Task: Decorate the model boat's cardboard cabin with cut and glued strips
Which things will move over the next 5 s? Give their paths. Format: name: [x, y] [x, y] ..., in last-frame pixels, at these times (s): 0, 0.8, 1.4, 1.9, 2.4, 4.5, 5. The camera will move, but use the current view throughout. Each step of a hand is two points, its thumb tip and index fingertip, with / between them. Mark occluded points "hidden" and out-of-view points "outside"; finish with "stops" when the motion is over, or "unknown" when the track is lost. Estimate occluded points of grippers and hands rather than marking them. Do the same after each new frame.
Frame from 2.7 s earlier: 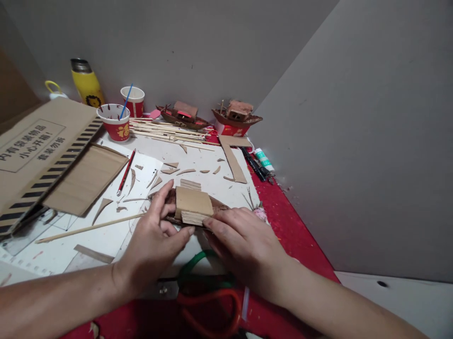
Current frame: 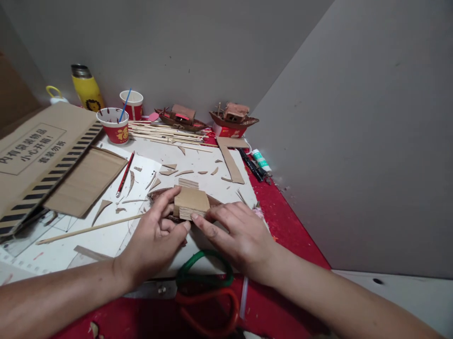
pink hot glue gun: [258, 213] [258, 213] [258, 213] [258, 213] [258, 213] [318, 303] [250, 278]
left hand: [194, 222]/[180, 189] [197, 219]/[183, 189] [197, 221]/[183, 190] [198, 225]/[182, 189] [177, 221]/[174, 193] [190, 294]/[208, 293] [183, 221]/[189, 219]
right hand: [207, 229]/[194, 218] [209, 227]/[195, 218] [207, 228]/[193, 218] [210, 228]/[198, 215] [264, 244]/[261, 229] [298, 304]/[259, 256] [230, 290]/[239, 282]

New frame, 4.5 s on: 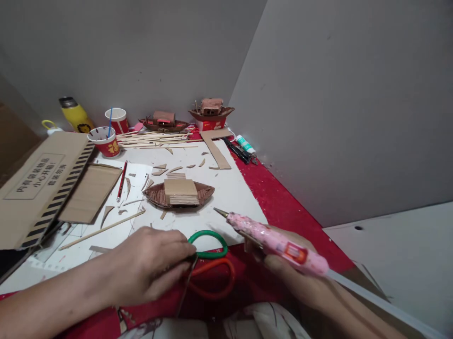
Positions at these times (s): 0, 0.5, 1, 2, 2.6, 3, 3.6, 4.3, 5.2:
pink hot glue gun: [280, 246] [232, 241] [224, 237] [222, 235] [222, 239] [221, 239] [221, 237] [219, 232] [251, 233]
left hand: [183, 260]/[198, 258] [174, 209]/[180, 207] [177, 204]/[181, 204] [178, 203]/[180, 203] [179, 208]/[181, 205] stops
right hand: [263, 249]/[236, 223] [215, 253]/[227, 248] [210, 244]/[220, 243] [206, 242]/[222, 243] [208, 246]/[223, 246] [209, 246]/[224, 245] [208, 243]/[223, 245] [205, 238]/[226, 244] [239, 237]/[230, 224]

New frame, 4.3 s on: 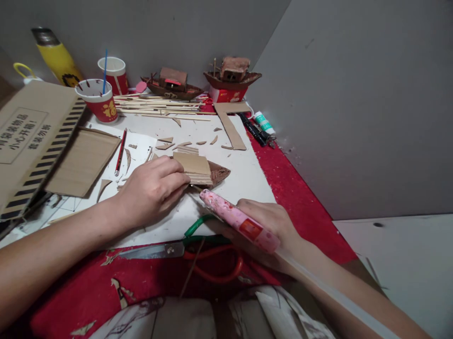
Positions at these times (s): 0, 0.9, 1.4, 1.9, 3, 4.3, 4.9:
cardboard model boat with unpainted cabin roof: [195, 170] [194, 170] [192, 170] [189, 170] stops
pink hot glue gun: [241, 221] [284, 225] [274, 198] [277, 185] stops
left hand: [187, 187]/[188, 186] [184, 188]/[188, 186] [172, 187]/[178, 181] [184, 208]/[183, 200] [180, 194]/[181, 189] [186, 176]/[175, 155] [185, 173]/[176, 154]
right hand: [219, 224]/[241, 232] [258, 226]/[246, 210] [271, 208]/[279, 199] [224, 202]/[218, 189] [207, 188]/[196, 185] [205, 191]/[195, 182] [213, 192]/[202, 182]

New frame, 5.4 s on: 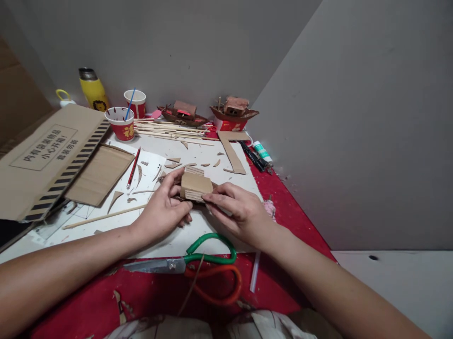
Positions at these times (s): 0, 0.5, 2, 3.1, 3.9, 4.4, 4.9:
cardboard model boat with unpainted cabin roof: [195, 186] [195, 187] [194, 187] [193, 187] [193, 187] [198, 177] [175, 197]
left hand: [195, 204]/[187, 170] [200, 203]/[187, 172] [194, 195]/[188, 171] [195, 195]/[189, 172] [159, 169]/[154, 161] [155, 165]/[154, 156] [153, 167]/[179, 179]
right hand: [210, 204]/[202, 199] [210, 206]/[200, 200] [199, 207]/[199, 202] [198, 204]/[197, 202] [223, 188]/[220, 180] [220, 186]/[223, 186] [194, 227]/[206, 219]

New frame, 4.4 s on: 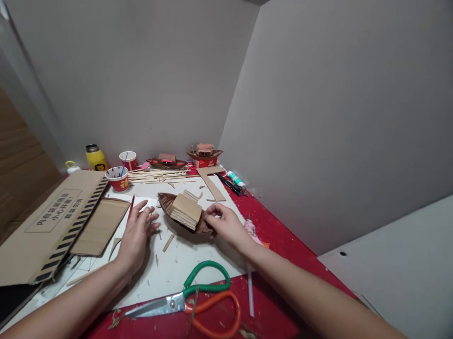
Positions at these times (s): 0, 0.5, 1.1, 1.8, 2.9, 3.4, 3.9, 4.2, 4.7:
cardboard model boat with unpainted cabin roof: [185, 213] [166, 230] [168, 237] [173, 237] [156, 205] [145, 200] [122, 202] [123, 205] [125, 205]
scissors with green and orange handles: [187, 300] [187, 300] [187, 300] [187, 300] [185, 301] [199, 303] [222, 274] [240, 252] [218, 238]
left hand: [150, 208]/[149, 201] [149, 211]/[169, 217] [158, 214]/[176, 220] [172, 219]/[187, 227] [138, 189]/[155, 185] [121, 184]/[134, 177] [106, 198]/[107, 178] [119, 206]/[105, 183] [131, 215]/[109, 190]
right hand: [204, 217]/[206, 216] [182, 251]/[192, 245] [196, 226]/[199, 233] [199, 223]/[200, 232] [230, 307]/[209, 298] [230, 313]/[223, 305] unknown

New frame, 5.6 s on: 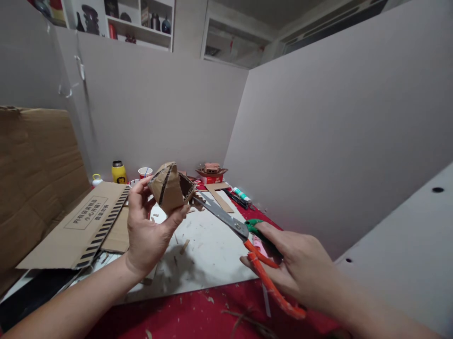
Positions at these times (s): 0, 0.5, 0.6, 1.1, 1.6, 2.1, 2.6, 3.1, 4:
cardboard model boat with unpainted cabin roof: [172, 189] [174, 190] [174, 190] [174, 189] [173, 197] [188, 220] [192, 225] [195, 229] [179, 221]
scissors with green and orange handles: [247, 236] [248, 237] [248, 237] [249, 235] [256, 230] [247, 221] [250, 221] [253, 226] [259, 228]
left hand: [187, 207]/[155, 179] [188, 208]/[157, 180] [188, 208]/[158, 180] [187, 207]/[157, 179] [154, 177]/[163, 178] [172, 194]/[183, 192] [175, 201]/[189, 199] [179, 204]/[192, 203] [172, 202]/[189, 207]
right hand: [244, 252]/[254, 243] [249, 252]/[260, 249] [249, 252]/[261, 249] [255, 252]/[262, 247] [249, 245]/[255, 228] [240, 232]/[247, 216] [241, 231]/[253, 219] [249, 242]/[257, 228] [258, 238]/[262, 236]

